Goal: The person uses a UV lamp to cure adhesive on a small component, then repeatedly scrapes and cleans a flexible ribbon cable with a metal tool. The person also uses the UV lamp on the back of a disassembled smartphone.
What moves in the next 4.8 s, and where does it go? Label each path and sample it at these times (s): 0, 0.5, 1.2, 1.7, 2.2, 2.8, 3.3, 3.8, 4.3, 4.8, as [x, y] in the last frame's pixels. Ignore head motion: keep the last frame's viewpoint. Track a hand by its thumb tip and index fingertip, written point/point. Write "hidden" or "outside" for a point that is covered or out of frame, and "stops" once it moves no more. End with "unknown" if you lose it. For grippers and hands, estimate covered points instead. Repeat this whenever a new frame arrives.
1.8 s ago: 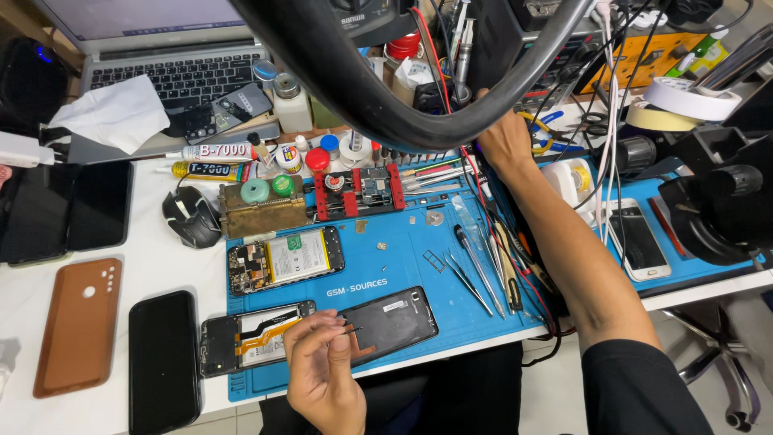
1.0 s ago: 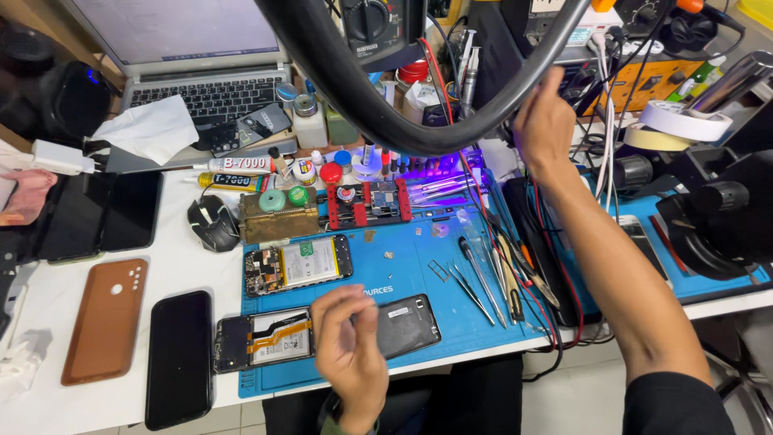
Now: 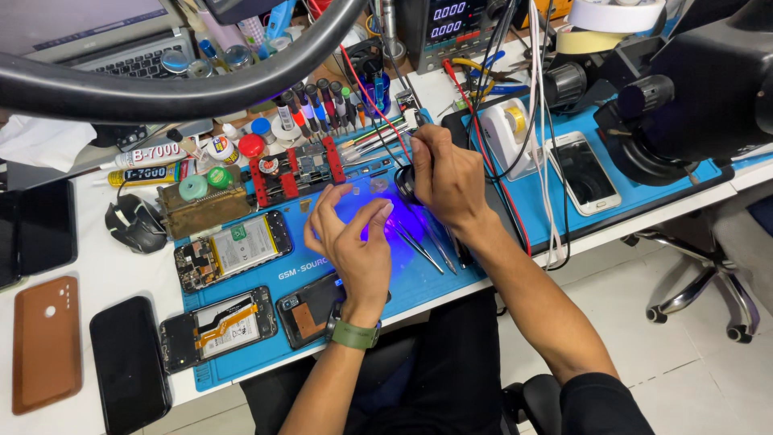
small metal scraper blade: [409, 133] [412, 145] [408, 153] [417, 147] stops
left hand: [389, 203]/[387, 206] [383, 207]/[387, 209] [400, 212]/[400, 214] [405, 212]/[404, 213] [401, 210]/[399, 211] stops
right hand: [417, 141]/[417, 138] [423, 153]/[421, 150] [418, 159]/[418, 156] [426, 152]/[426, 151] stops

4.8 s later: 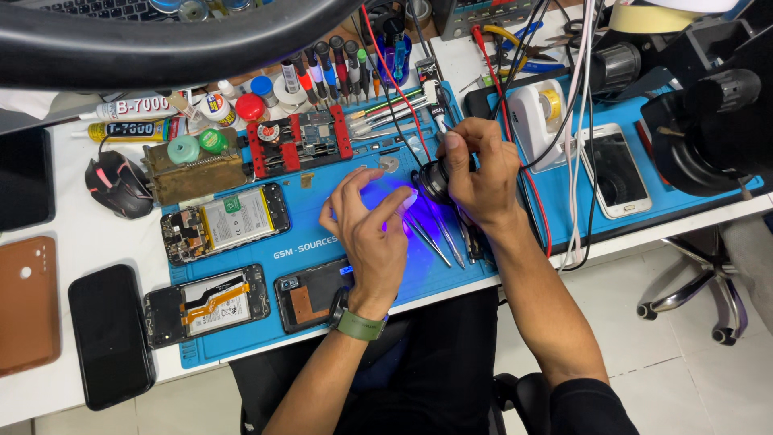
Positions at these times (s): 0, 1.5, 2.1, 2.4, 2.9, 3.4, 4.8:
black UV lamp: [434, 180] [430, 185] [461, 139] [455, 46] [450, 65] stops
small thin black strip component: [415, 192] [414, 193] [410, 203] [359, 243] [285, 270] [274, 287] [309, 401]
left hand: [408, 195]/[415, 196] [409, 194]/[413, 195] [401, 202]/[403, 198] [340, 245]/[351, 240] [269, 275]/[277, 268] [255, 292]/[264, 285] [310, 431]/outside
right hand: [451, 132]/[451, 136] [441, 139]/[443, 140] [498, 79]/[500, 86] outside [478, 18]/[470, 13] [468, 23]/[474, 33] outside/[376, 425]

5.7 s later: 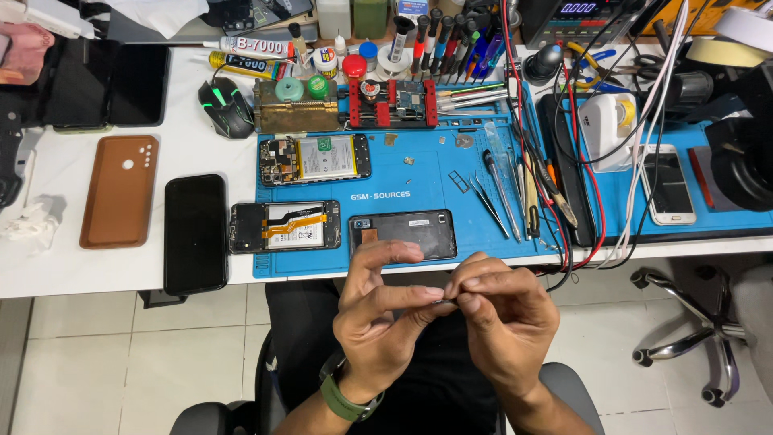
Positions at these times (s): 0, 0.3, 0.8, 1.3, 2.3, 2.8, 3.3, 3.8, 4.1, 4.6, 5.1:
small thin black strip component: [448, 298] [449, 298] [437, 286] [381, 229] [384, 221] stops
left hand: [448, 304]/[433, 297] [444, 302]/[434, 293] [428, 290]/[422, 285] [367, 231]/[370, 227] [372, 228]/[372, 220] stops
right hand: [465, 297]/[474, 291] [464, 289]/[481, 290] [457, 281]/[466, 280] [436, 159]/[427, 148] [425, 160]/[422, 159] [425, 163]/[421, 161] [426, 158]/[423, 155] [424, 157]/[421, 154] [423, 157]/[420, 154] [424, 154]/[421, 154] [422, 150]/[419, 153]

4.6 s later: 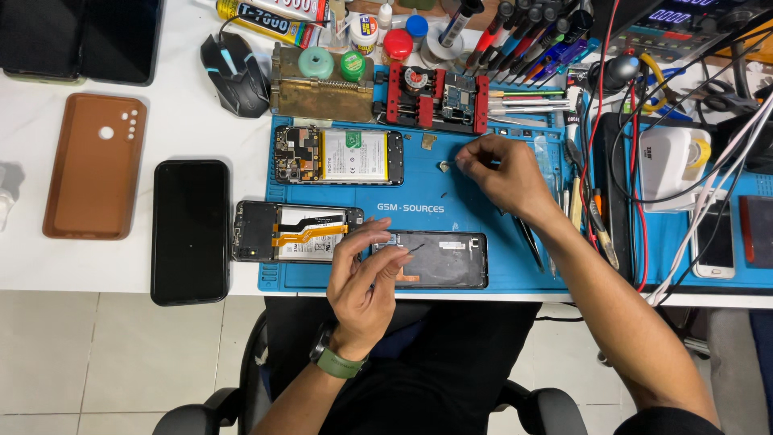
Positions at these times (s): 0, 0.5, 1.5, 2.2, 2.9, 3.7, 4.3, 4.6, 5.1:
small thin black strip component: [417, 248] [416, 248] [497, 428] outside outside outside outside [438, 399] [450, 219]
small metal scraper blade: [453, 163] [452, 161] [530, 420] outside [531, 431] [534, 430] [535, 429] [557, 294] [458, 160]
left hand: [405, 252]/[405, 248] [404, 251]/[404, 247] [473, 421]/[475, 422] outside outside outside outside [422, 392]/[411, 396] [443, 218]/[441, 217]
right hand: [465, 162]/[460, 161] [464, 157]/[459, 160] [548, 432]/[567, 433] outside outside outside outside [570, 300]/[579, 294] [465, 169]/[462, 158]

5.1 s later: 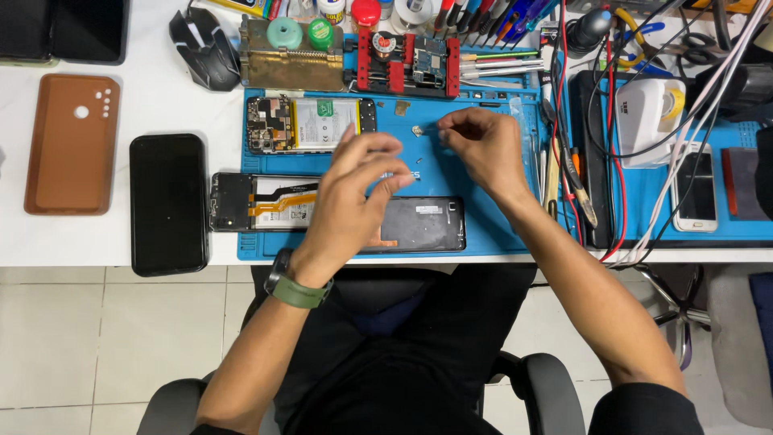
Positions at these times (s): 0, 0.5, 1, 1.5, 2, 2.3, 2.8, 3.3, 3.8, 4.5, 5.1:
small thin black strip component: [417, 176] [424, 182] [428, 184] [431, 182] [414, 191] [440, 287] [456, 336] [460, 353] [463, 355] [462, 367] [464, 370]
small metal scraper blade: [432, 127] [427, 131] [430, 138] [430, 138] [466, 136] [489, 300] [486, 334] [490, 345] [493, 349] [497, 356] [501, 360]
left hand: [410, 175]/[408, 175] [420, 178]/[416, 182] [428, 177]/[420, 182] [431, 177]/[421, 180] [398, 182]/[403, 187] [410, 288]/[418, 284] [430, 324]/[433, 327] [435, 346]/[435, 343] [438, 346]/[439, 352] [439, 355]/[439, 360] [440, 358]/[440, 369]
right hand: [440, 136]/[437, 124] [439, 131]/[434, 123] [441, 136]/[435, 132] [438, 142]/[434, 137] [466, 133]/[470, 124] [509, 311]/[518, 302] [506, 348]/[517, 337] [513, 362]/[519, 351] [514, 361]/[521, 354] [523, 368]/[529, 361] [527, 375]/[532, 364]

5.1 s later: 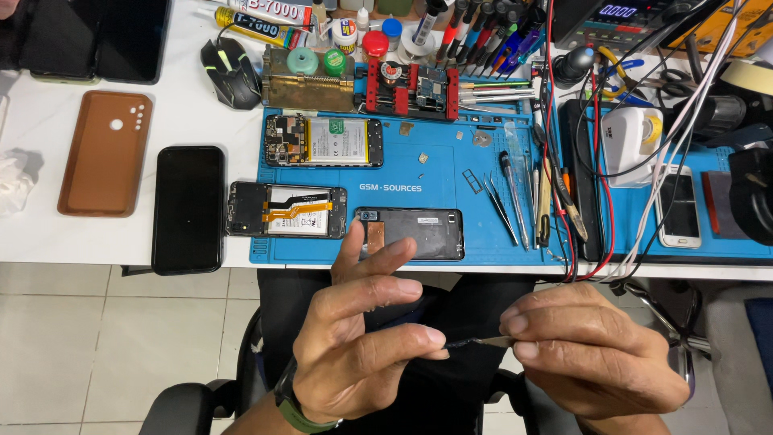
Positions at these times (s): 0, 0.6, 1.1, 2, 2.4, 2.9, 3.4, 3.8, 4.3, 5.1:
small thin black strip component: [460, 343] [460, 344] [461, 345] [409, 203] [409, 196] [402, 197] [405, 202] stops
small metal scraper blade: [494, 342] [496, 344] [496, 345] [437, 154] [432, 161] [432, 150] stops
left hand: [439, 334]/[438, 341] [435, 333]/[438, 343] [433, 334]/[438, 345] [398, 204]/[401, 207] [398, 200]/[399, 202] [393, 201]/[395, 204] stops
right hand: [518, 355]/[522, 344] [518, 354]/[524, 347] [515, 357]/[524, 348] [444, 158]/[442, 152] [442, 163]/[440, 159] [442, 155]/[438, 150] stops

